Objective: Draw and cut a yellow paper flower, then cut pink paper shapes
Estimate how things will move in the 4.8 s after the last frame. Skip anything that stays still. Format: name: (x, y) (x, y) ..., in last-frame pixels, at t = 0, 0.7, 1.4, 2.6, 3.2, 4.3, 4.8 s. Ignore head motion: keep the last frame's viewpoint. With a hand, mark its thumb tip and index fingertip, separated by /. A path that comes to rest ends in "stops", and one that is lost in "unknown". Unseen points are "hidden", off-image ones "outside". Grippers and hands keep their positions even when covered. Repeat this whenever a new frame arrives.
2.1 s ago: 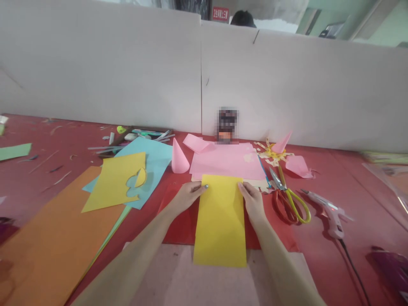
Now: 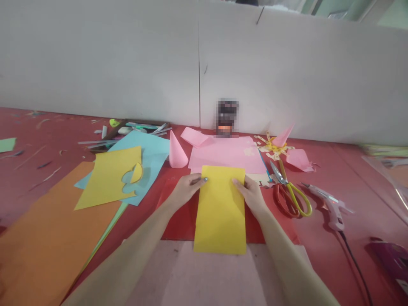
yellow rectangular paper sheet: (221, 208) (219, 213) (219, 212) (242, 215) (210, 205) (226, 220) (226, 216)
left hand: (207, 180)/(205, 187) (199, 184)/(207, 185) (205, 181)/(210, 178) (209, 188)/(212, 187) (204, 176)/(201, 163) (208, 182)/(206, 187) (206, 177)/(209, 179)
right hand: (237, 178)/(233, 178) (236, 189)/(233, 187) (235, 189)/(233, 187) unknown

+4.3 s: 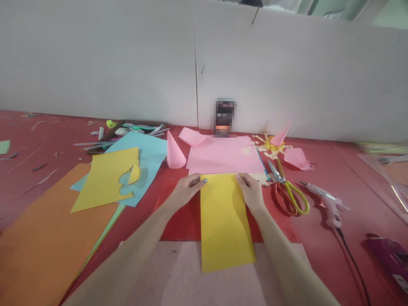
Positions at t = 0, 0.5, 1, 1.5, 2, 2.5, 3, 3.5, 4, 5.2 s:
yellow rectangular paper sheet: (224, 219) (225, 216) (224, 218) (216, 220) (218, 217) (218, 217) (218, 213) (218, 207) (219, 187) (213, 168)
left hand: (206, 182)/(204, 187) (204, 177)/(207, 179) (203, 177)/(204, 184) (203, 176)/(200, 184) (200, 176)/(191, 186) (201, 177)/(191, 188) (202, 177)/(197, 185) (198, 173)/(195, 183) (201, 176)/(197, 186) (198, 173)/(197, 172)
right hand: (238, 175)/(233, 180) (236, 176)/(235, 181) (236, 176)/(236, 184) (231, 179)/(231, 184) (232, 178)/(233, 184) (233, 177)/(235, 185) (234, 176)/(239, 185) (233, 177)/(231, 182) (247, 171)/(235, 176) (245, 174)/(250, 162)

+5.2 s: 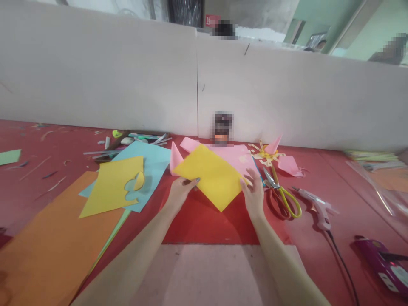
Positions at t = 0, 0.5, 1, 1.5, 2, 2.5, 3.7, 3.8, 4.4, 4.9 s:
yellow rectangular paper sheet: (213, 175) (216, 170) (220, 184) (219, 187) (221, 189) hidden (221, 189) stops
yellow pen with a white end: (275, 176) (275, 176) (275, 176) (275, 176) hidden hidden (239, 193) (239, 193) (237, 194) (246, 194)
left hand: (199, 180)/(199, 179) (196, 177)/(196, 176) (194, 195)/(196, 179) (228, 221)/(228, 201) (227, 221)/(227, 201) unknown
right hand: (242, 180)/(247, 169) (239, 181)/(237, 179) (245, 186)/(246, 180) (245, 187)/(243, 182) (271, 181)/(268, 182) (272, 169)/(276, 166) (233, 202)/(232, 189) (234, 203)/(232, 191) (240, 207)/(231, 197) (241, 200)/(237, 194)

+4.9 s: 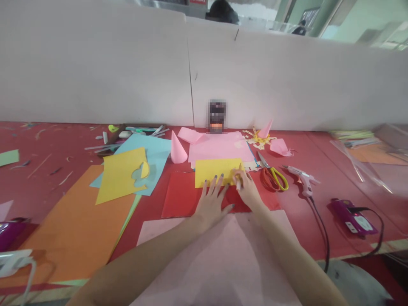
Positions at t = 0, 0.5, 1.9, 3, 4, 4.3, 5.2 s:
yellow pen with a white end: (241, 174) (236, 167) (244, 168) (244, 168) (250, 165) (249, 166) (241, 167)
left hand: (232, 205)/(228, 185) (233, 207)/(229, 185) (236, 218)/(238, 198) (234, 212)/(239, 202) (230, 202)/(229, 192) stops
right hand: (237, 179)/(233, 175) (233, 166)/(230, 167) (237, 172)/(238, 168) (237, 172)/(238, 167) (244, 165)/(244, 163) (241, 168)/(244, 163) (239, 167)/(236, 167)

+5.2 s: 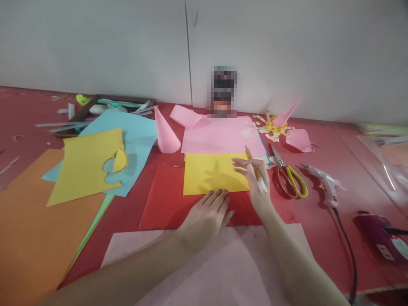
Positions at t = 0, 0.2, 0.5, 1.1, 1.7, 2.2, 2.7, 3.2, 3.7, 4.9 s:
yellow pen with a white end: (255, 168) (234, 176) (239, 173) (246, 171) (232, 173) (240, 171) (240, 178) (237, 171) (233, 178) (223, 184)
left hand: (231, 212)/(230, 199) (229, 210)/(230, 196) (231, 216)/(224, 194) (229, 218)/(225, 192) (231, 218)/(225, 192) (233, 218)/(225, 192) (234, 218)/(226, 191) (232, 220)/(222, 193) (227, 219)/(214, 201) (215, 225)/(214, 198)
right hand: (250, 167)/(245, 167) (228, 177)/(225, 175) (233, 171)/(229, 172) (245, 169)/(238, 162) (226, 178)/(223, 167) (232, 173)/(230, 165) (229, 170)/(222, 173) (227, 164)/(223, 173) (219, 171)/(216, 177) (205, 180)/(215, 188)

